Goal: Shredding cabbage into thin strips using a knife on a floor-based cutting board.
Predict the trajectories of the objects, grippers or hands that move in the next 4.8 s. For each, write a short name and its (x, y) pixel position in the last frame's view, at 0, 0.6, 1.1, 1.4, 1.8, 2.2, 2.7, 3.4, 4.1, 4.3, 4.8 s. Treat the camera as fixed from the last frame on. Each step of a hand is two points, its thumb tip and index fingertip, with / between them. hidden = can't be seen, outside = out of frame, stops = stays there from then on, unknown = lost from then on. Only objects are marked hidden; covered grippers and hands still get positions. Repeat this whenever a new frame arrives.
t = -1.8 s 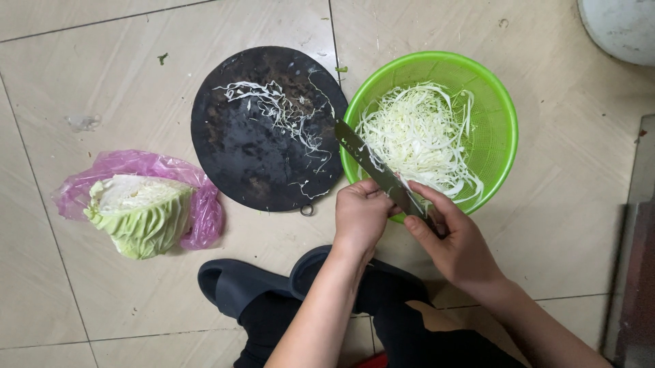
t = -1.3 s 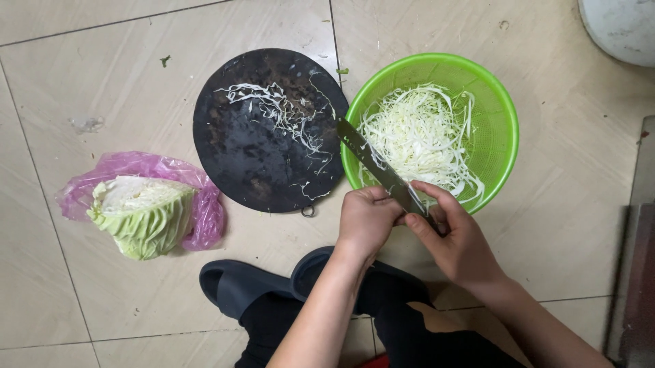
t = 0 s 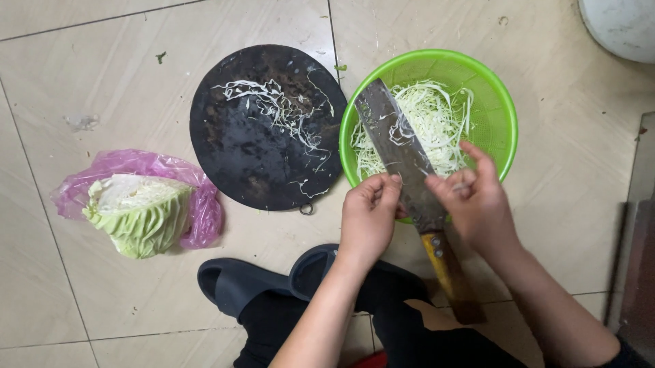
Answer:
kitchen knife with wooden handle: (420, 199) (421, 202) (441, 192) (464, 209) (509, 234) (486, 244) (525, 214) (492, 189) (459, 190) (448, 186) (439, 181)
wide white cabbage strip: hidden hidden hidden hidden hidden hidden hidden hidden (410, 163) (422, 172) (422, 174)
left hand: (395, 180)/(406, 194) (392, 185)/(400, 197) (409, 208)/(434, 157) (376, 199)/(457, 162) (374, 170)/(401, 114) (367, 182)/(426, 130) (400, 144)/(407, 127) (396, 143)/(396, 136) (402, 179)/(406, 164) (410, 176)/(414, 173) (413, 181)/(410, 170)
right hand: (434, 177)/(464, 143) (443, 185)/(452, 179) (451, 242)/(479, 203) (477, 268)/(512, 229) (529, 283)/(510, 270) (513, 291)/(494, 277) (502, 259)/(499, 232) (472, 201)/(470, 195) (454, 198)/(443, 219) (459, 193)/(436, 222) (455, 199)/(433, 178)

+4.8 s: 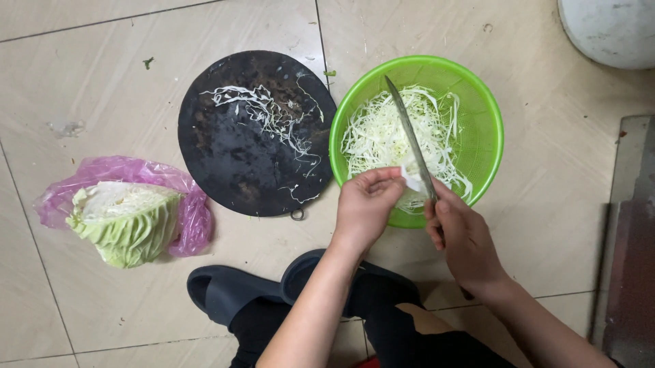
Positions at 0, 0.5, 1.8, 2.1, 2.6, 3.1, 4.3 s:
kitchen knife with wooden handle: (428, 184) (408, 204) (426, 183) (406, 206) (406, 203) (413, 194) (478, 181)
wide white cabbage strip: (411, 178) (402, 172) (429, 171) (408, 180) (409, 183) (420, 180) hidden
left hand: (402, 185)/(400, 174) (385, 182)/(396, 166) (418, 212)/(410, 181) (393, 181)/(397, 173) (395, 190)/(404, 179) (405, 206)/(409, 196) (385, 158)/(398, 131)
right hand: (444, 201)/(422, 181) (412, 236)/(411, 191) (431, 200)/(428, 171) (415, 239)/(415, 191) (416, 236)/(415, 192) (416, 214)/(418, 177) (485, 191)/(477, 169)

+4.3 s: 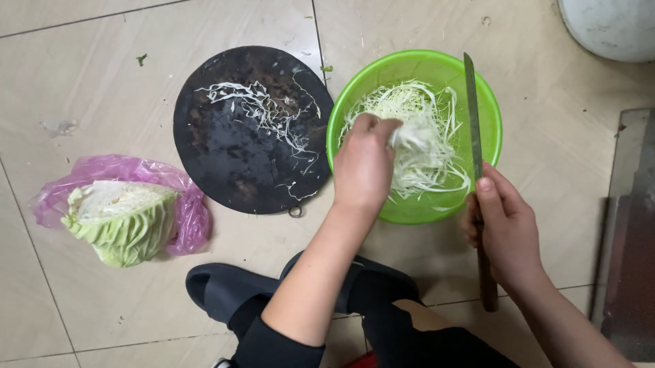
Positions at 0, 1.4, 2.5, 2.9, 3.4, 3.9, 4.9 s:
kitchen knife with wooden handle: (478, 176) (465, 178) (430, 189) (412, 194) (414, 190) (418, 187) (429, 183)
wide white cabbage strip: (409, 137) (426, 156) (416, 162) (412, 164) (419, 171) (427, 181) (433, 177)
left hand: (384, 152)/(396, 125) (428, 169)/(426, 174) (407, 174)/(414, 172) (403, 174)/(408, 173) (403, 193)/(414, 177) (414, 193)/(422, 187) (434, 220)/(428, 180)
right hand: (485, 186)/(478, 164) (475, 184)/(459, 168) (436, 225)/(435, 180) (419, 233)/(424, 185) (422, 230)/(426, 184) (425, 228)/(428, 183) (436, 211)/(439, 175)

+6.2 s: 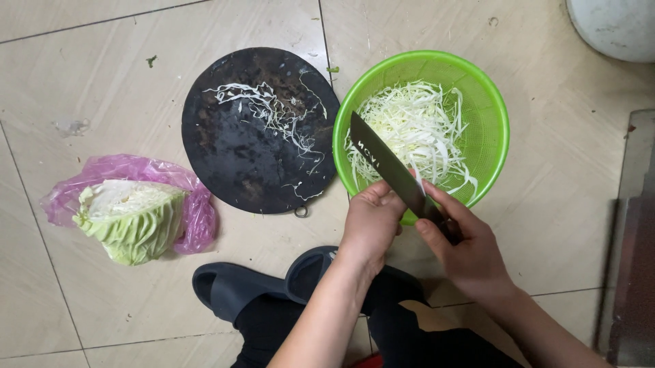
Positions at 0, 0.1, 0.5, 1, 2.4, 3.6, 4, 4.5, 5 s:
kitchen knife with wooden handle: (412, 195) (414, 193) (413, 191) (437, 189) (438, 193) (412, 194) (415, 189) (427, 184) (406, 200)
long forked cabbage strip: hidden hidden hidden hidden (398, 152) (418, 165) (424, 168) (435, 171) (412, 179)
left hand: (404, 194)/(414, 184) (409, 194)/(417, 184) (413, 203)/(422, 181) (400, 169)/(407, 158) (391, 177)/(391, 162) (406, 193)/(409, 183) (414, 201)/(417, 180) (422, 213)/(420, 183) (399, 186)/(401, 173)
right hand: (423, 232)/(422, 186) (422, 231)/(423, 187) (425, 230)/(424, 188) (442, 210)/(441, 175) (433, 227)/(427, 182) (421, 231)/(420, 193) (425, 226)/(425, 188) (437, 208)/(438, 178) (418, 237)/(416, 187)

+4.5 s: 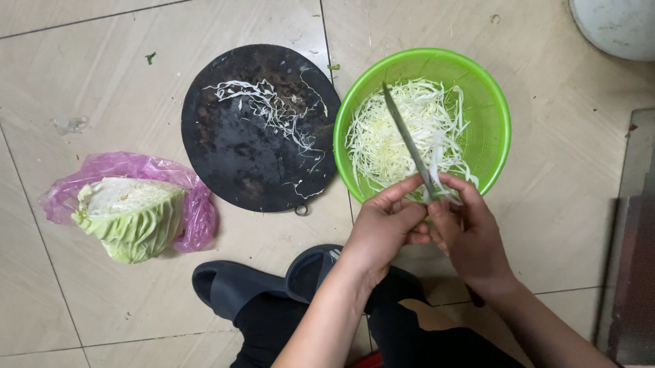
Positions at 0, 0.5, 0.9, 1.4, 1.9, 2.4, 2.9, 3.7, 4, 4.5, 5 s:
kitchen knife with wooden handle: (427, 181) (405, 198) (404, 199) (407, 196) (425, 185) (447, 181) (484, 168) (473, 171) (472, 171) (437, 186) (410, 190)
long forked cabbage strip: (435, 169) (412, 176) (409, 177) (412, 174) hidden hidden hidden hidden hidden hidden hidden
short white cabbage piece: hidden hidden hidden hidden hidden hidden hidden hidden hidden (418, 183) (411, 170)
left hand: (421, 211)/(419, 180) (398, 183)/(401, 170) (393, 182)/(398, 166) (404, 190)/(409, 179) (419, 195)/(406, 173) (399, 189)/(404, 158) (414, 143)/(417, 136) (412, 141)/(415, 144) (402, 151)/(405, 147) (410, 182)/(414, 178) (400, 180)/(401, 167)
right hand: (436, 206)/(438, 176) (417, 235)/(416, 184) (414, 235)/(410, 186) (415, 231)/(415, 191) (433, 207)/(451, 161) (454, 196)/(454, 170) (493, 179)/(481, 166) (479, 180)/(463, 169) (477, 181)/(462, 169) (445, 196)/(434, 181) (417, 230)/(418, 185)

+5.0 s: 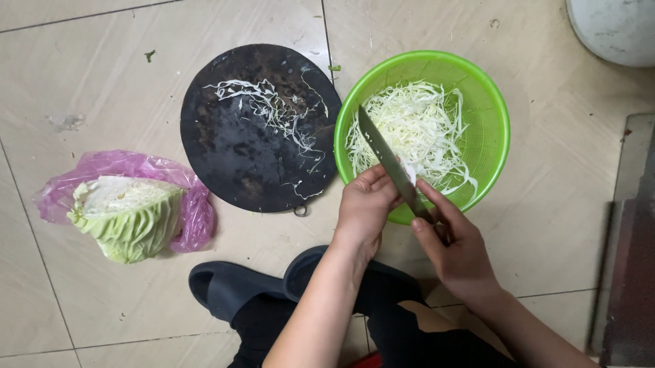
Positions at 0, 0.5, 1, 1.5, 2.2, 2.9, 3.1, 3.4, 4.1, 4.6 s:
kitchen knife with wooden handle: (408, 191) (413, 188) (417, 184) (411, 195) (412, 192) (422, 184) (423, 182) (429, 179) (406, 195) (409, 193)
short white cabbage piece: (410, 172) (419, 173) (428, 188) (411, 175) (418, 179) (432, 189) (434, 190) (437, 188) (411, 180) (421, 190)
left hand: (399, 182)/(400, 168) (407, 187)/(410, 178) (417, 201)/(415, 185) (397, 181)/(401, 173) (406, 189)/(411, 178) (427, 207)/(419, 187) (427, 209)/(416, 187) (434, 223)/(421, 188) (400, 197)/(405, 179) (407, 204)/(415, 190)
right hand: (415, 231)/(417, 186) (418, 228)/(423, 187) (428, 215)/(433, 186) (418, 233)/(419, 187) (419, 229)/(425, 189) (427, 211)/(432, 182) (428, 210)/(434, 184) (436, 204)/(438, 175) (416, 224)/(419, 185) (418, 222)/(425, 190)

